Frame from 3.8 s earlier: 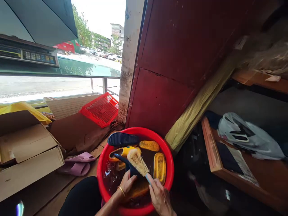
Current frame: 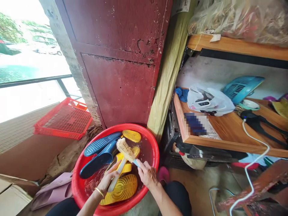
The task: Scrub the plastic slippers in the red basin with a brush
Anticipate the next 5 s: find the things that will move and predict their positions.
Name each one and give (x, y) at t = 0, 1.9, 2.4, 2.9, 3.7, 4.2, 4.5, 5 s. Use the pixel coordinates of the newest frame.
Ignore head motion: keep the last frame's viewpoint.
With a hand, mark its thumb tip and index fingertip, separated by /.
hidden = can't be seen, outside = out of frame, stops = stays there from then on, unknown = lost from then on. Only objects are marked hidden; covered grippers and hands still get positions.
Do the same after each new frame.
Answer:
scrub brush with blue handle: (129, 154) (135, 153) (136, 156) (134, 158) (130, 161) (134, 174) (133, 175) (132, 170)
yellow and blue cartoon slide: (122, 166) hidden (124, 168) (128, 170) (124, 166) (131, 165) (131, 164) (129, 162)

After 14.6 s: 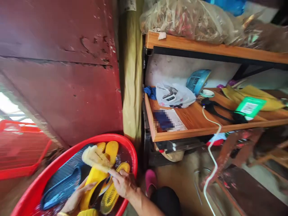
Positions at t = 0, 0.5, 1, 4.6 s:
scrub brush with blue handle: (99, 161) (101, 170) (111, 158) (117, 159)
yellow plastic clog: (94, 185) (91, 174) (89, 162) (83, 155)
right hand: (115, 178)/(111, 168) (111, 189)/(108, 180) (116, 172)/(115, 164) (123, 169)/(121, 166)

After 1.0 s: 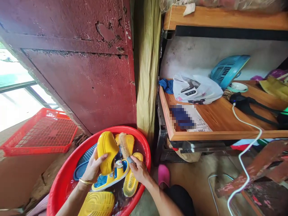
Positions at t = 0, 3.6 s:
scrub brush with blue handle: (126, 150) (132, 152)
yellow plastic clog: (107, 152) (102, 144)
left hand: (109, 153)/(106, 144) (109, 211)/(114, 193)
right hand: (131, 164)/(129, 156) (137, 163)/(135, 158)

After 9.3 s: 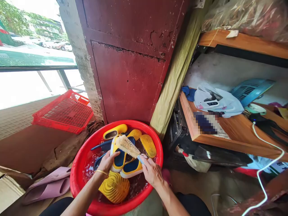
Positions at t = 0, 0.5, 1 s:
scrub brush with blue handle: (130, 149) (133, 157) (145, 150)
yellow and blue cartoon slide: (118, 153) (126, 148) hidden
right hand: (144, 166)/(139, 157) (137, 169)/(133, 162) (153, 165)/(149, 161)

